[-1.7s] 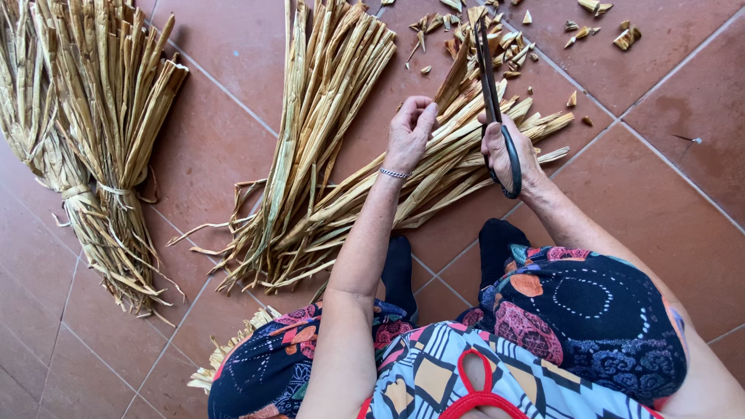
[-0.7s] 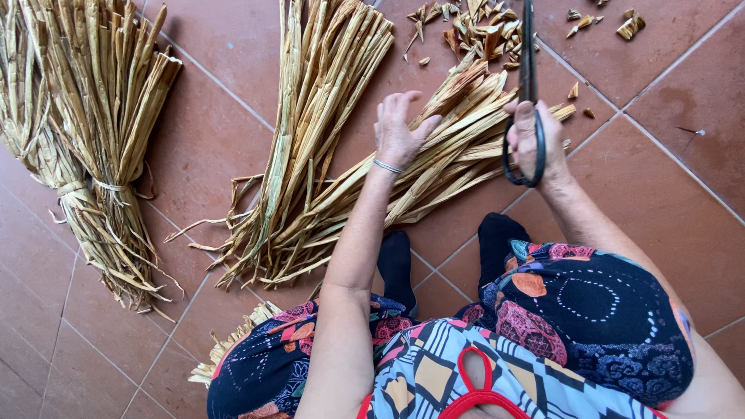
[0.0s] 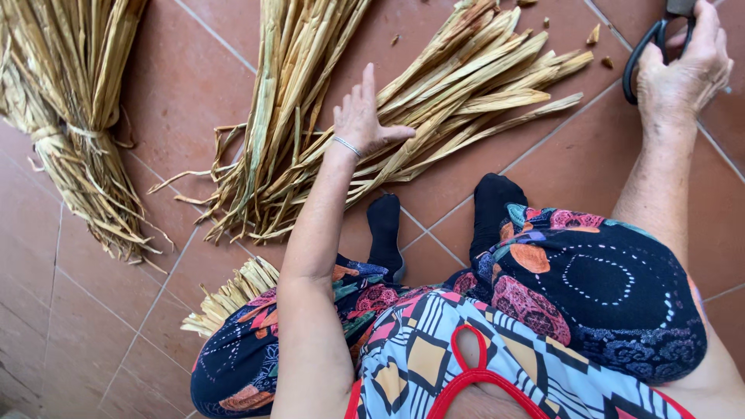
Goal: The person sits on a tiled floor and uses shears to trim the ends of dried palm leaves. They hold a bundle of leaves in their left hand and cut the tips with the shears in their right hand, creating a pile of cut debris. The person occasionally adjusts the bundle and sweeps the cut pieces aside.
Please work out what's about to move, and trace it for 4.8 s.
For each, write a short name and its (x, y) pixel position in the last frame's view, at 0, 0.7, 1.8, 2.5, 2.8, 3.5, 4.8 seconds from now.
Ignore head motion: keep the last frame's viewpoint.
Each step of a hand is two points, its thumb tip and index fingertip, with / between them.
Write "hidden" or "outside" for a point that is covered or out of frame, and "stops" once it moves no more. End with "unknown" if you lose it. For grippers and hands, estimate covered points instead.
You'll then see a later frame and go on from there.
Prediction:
black metal shears: (669, 23) (723, 35) (445, 13) (421, 53) (426, 56) (438, 50) (445, 32)
loose bundle of dried leaves: (413, 122) (419, 114) (323, 138) stops
dried leaf stalk: hidden hidden (321, 105) (341, 114) (342, 116) hidden hidden
dried leaf stalk: hidden hidden hidden hidden hidden (304, 87) (360, 111)
left hand: (415, 139)/(367, 63) (416, 130)/(409, 84) (380, 10)/(374, 0) (387, 13)/(388, 15) (394, 17)/(393, 19) outside (410, 32)/(413, 36)
right hand: (663, 59)/(689, 18) (693, 69)/(718, 67) (440, 7)/(425, 20) (404, 73)/(421, 52) (408, 72)/(427, 75) (430, 61)/(427, 64) (446, 44)/(429, 46)

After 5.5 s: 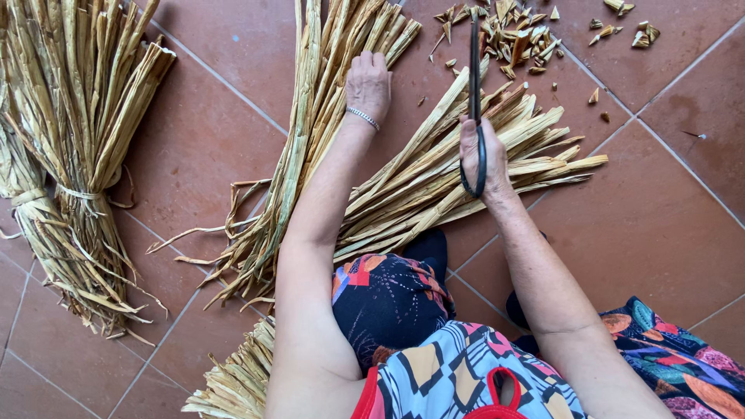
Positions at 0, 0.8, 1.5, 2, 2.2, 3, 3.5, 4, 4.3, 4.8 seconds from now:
black metal shears: (475, 112) (455, 114) (468, 114) (459, 115) (463, 110) (483, 108) (459, 124) (464, 118) (470, 121) (476, 118)
dried leaf stalk: hidden hidden hidden hidden hidden (363, 135) (377, 138) (381, 138) (382, 142) hidden
left hand: (384, 70)/(382, 64) (417, 95)/(410, 91) (412, 81)/(403, 73) (418, 80)/(422, 78) (423, 92)/(431, 93) (406, 108)/(390, 100) (424, 100)/(418, 92) (429, 102)/(424, 98) (433, 106)/(427, 102) (389, 80)/(380, 76)
right hand: (465, 124)/(460, 125) (448, 121)/(448, 126) (458, 121)/(455, 131) (455, 119)/(446, 135) (460, 117)/(449, 124) (482, 110)/(463, 120) (460, 132)/(447, 132) (459, 127)/(453, 132) (465, 125)/(454, 135) (472, 127)/(460, 128)

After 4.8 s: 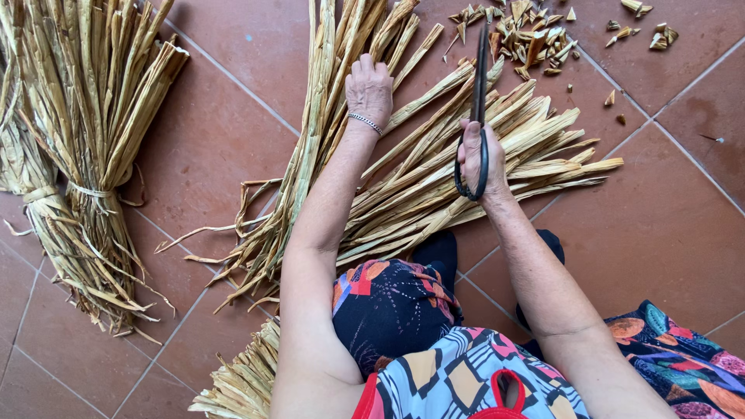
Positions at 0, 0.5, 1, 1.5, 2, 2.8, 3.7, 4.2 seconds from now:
dried leaf stalk: (349, 122) (386, 138) (387, 142) hidden hidden hidden hidden hidden
dried leaf stalk: hidden hidden hidden (363, 125) (383, 145) hidden hidden hidden
left hand: (389, 79)/(380, 75) (427, 95)/(430, 97) (432, 106)/(433, 106) (400, 81)/(396, 81) (421, 111)/(426, 116) (389, 62)/(373, 48) (428, 105)/(426, 101) (426, 103)/(424, 99)
right hand: (473, 125)/(461, 126) (466, 121)/(460, 115) (467, 118)/(466, 127) (472, 120)/(459, 124) (466, 116)/(456, 116) (466, 118)/(455, 120) (460, 117)/(451, 124) (469, 118)/(450, 122)

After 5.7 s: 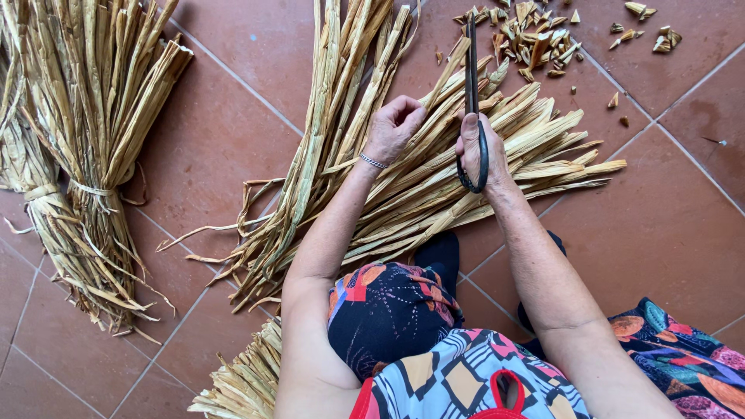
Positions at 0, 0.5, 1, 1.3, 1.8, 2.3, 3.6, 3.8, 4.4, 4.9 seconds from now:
black metal shears: (473, 109) (485, 108) (477, 110) (470, 101) (486, 100) (486, 106) (456, 127) (452, 126) (455, 116) (445, 119)
dried leaf stalk: hidden hidden (358, 107) (385, 125) (401, 133) hidden hidden hidden hidden hidden
thin dried leaf strip: hidden hidden hidden hidden hidden hidden hidden hidden (277, 173) (264, 184)
left hand: (423, 111)/(423, 112) (431, 122)/(429, 124) (380, 81)/(371, 81) (407, 105)/(397, 104) (429, 121)/(418, 118) (389, 86)/(378, 75) unknown
right hand: (470, 116)/(458, 118) (483, 112)/(466, 122) (476, 118)/(462, 121) (469, 110)/(458, 106) (483, 105)/(469, 114) (484, 111)/(468, 118) (453, 121)/(444, 141) (446, 119)/(440, 140) (450, 104)/(441, 128) (437, 117)/(430, 132)

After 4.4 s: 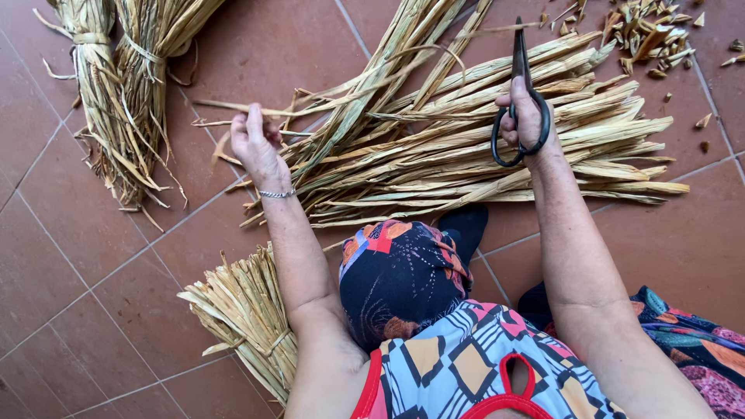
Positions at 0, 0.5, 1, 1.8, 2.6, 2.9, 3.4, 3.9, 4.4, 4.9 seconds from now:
black metal shears: (520, 93) (510, 93) (509, 99) (504, 100) (500, 98) (498, 99) (514, 80) (534, 67) (536, 74) (526, 85)
thin dried leaf strip: (320, 107) (304, 116) (193, 146) (382, 10) (351, 16) hidden hidden hidden hidden hidden
dried leaf stalk: hidden hidden hidden hidden hidden (403, 49) (427, 44) (440, 73) (443, 83) (434, 91)
left hand: (252, 107)/(253, 114) (249, 132)/(242, 128) (4, 233)/(30, 205) (363, 12)/(369, 15) (431, 50)/(434, 48) (433, 21)/(426, 22) (465, 31)/(452, 26) (481, 71)/(472, 63) (482, 82)/(472, 76) (490, 87)/(504, 62)
right hand: (520, 78)/(500, 104) (503, 88)/(488, 104) (499, 92)/(490, 109) (491, 95)/(485, 111) (489, 96)/(480, 111) (487, 100)/(477, 113) (515, 87)/(493, 94) (531, 74)/(517, 69) (531, 77)/(514, 88) (538, 79)/(503, 97)

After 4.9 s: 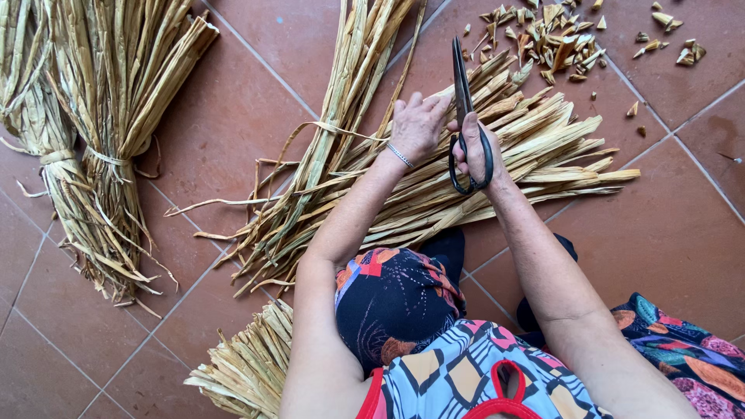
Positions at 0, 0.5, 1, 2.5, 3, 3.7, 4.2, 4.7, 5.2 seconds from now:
black metal shears: (466, 119) (463, 125) (463, 126) (485, 106) (470, 109) (491, 93) (497, 89) (461, 112) (464, 100)
pale dried leaf stalk: hidden hidden hidden hidden (394, 117) (401, 136) (398, 138) hidden hidden
dried leaf stalk: hidden hidden hidden hidden (351, 111) (351, 111) (351, 111) (357, 109) (390, 147)
left hand: (439, 122)/(446, 99) (428, 124)/(434, 120) (376, 57)/(372, 56) (396, 95)/(393, 94) (400, 112)/(398, 104) (410, 133)/(411, 127) (405, 133)/(405, 126) (381, 86)/(375, 83) (407, 126)/(403, 122)
right hand: (474, 114)/(450, 131) (471, 123)/(448, 139) (469, 121)/(448, 138) (480, 112)/(469, 121) (480, 111)/(454, 120) (492, 98)/(473, 107) (501, 93)/(476, 102) (468, 108)/(445, 124) (462, 101)/(451, 120)

